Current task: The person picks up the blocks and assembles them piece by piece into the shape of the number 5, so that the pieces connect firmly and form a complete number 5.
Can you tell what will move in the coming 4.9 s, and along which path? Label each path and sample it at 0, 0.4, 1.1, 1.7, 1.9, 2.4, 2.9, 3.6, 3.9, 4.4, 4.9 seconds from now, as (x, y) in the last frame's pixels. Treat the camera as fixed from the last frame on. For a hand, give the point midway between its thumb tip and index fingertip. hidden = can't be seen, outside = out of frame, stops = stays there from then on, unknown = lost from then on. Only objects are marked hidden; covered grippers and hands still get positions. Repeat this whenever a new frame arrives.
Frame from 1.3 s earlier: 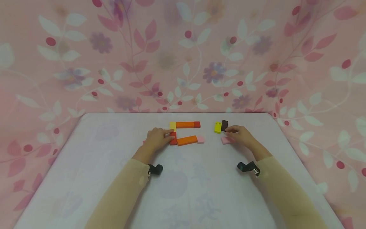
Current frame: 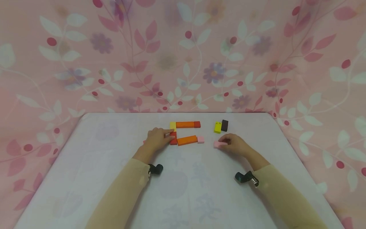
pink rectangular block: (221, 144) (214, 147) (211, 147) (208, 149) stops
right hand: (218, 145) (212, 147) (210, 147) (207, 148) stops

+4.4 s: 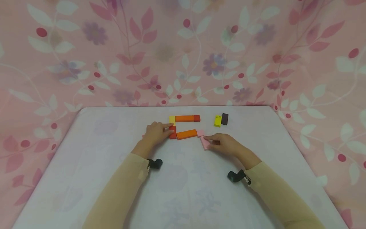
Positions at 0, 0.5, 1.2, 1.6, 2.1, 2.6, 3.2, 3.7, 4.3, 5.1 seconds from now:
bright yellow block: (218, 121) (218, 121) (218, 121) (218, 121) (218, 121) (218, 121) (218, 121) (218, 121) (218, 123) (218, 139)
right hand: (205, 143) (205, 143) (205, 143) (205, 143) (207, 141) (214, 134) (220, 122) (218, 120) (217, 125) (217, 141)

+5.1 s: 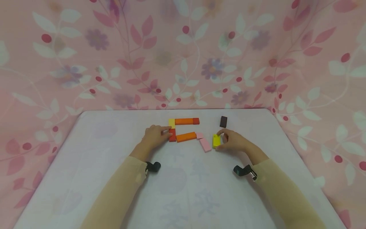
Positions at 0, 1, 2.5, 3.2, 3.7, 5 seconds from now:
bright yellow block: (217, 141) (214, 159) (210, 159) stops
right hand: (216, 143) (213, 162) (209, 160) stops

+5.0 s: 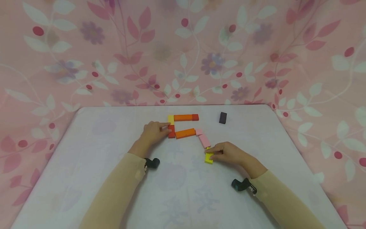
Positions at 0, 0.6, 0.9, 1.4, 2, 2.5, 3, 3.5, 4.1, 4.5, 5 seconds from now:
dark gray block: (222, 118) (222, 118) (222, 118) (222, 118) (222, 118) (222, 118) (223, 118) (222, 119) (219, 128) (217, 137) (211, 152)
right hand: (207, 157) (206, 157) (207, 154) (217, 135) (225, 118) (224, 117) (222, 118) (222, 121) (219, 129) (217, 139) (210, 154)

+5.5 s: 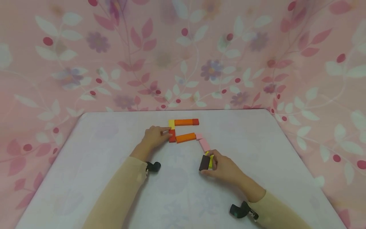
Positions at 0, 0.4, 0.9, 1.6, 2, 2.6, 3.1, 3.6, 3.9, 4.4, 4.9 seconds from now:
dark gray block: (205, 163) (199, 169) (197, 169) (197, 170) stops
left hand: (170, 132) (170, 132) (170, 132) (170, 132) (170, 132) (170, 132) (170, 132) (170, 132) (169, 132) (171, 138) (188, 161)
right hand: (204, 166) (198, 172) (196, 172) (197, 167) (197, 170) (205, 160) (209, 160) (207, 161) (206, 161) (208, 158) (207, 158)

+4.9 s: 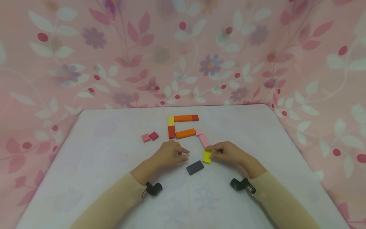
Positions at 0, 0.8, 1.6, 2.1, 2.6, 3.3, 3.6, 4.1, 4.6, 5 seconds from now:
left hand: (188, 157) (195, 169) (192, 168) stops

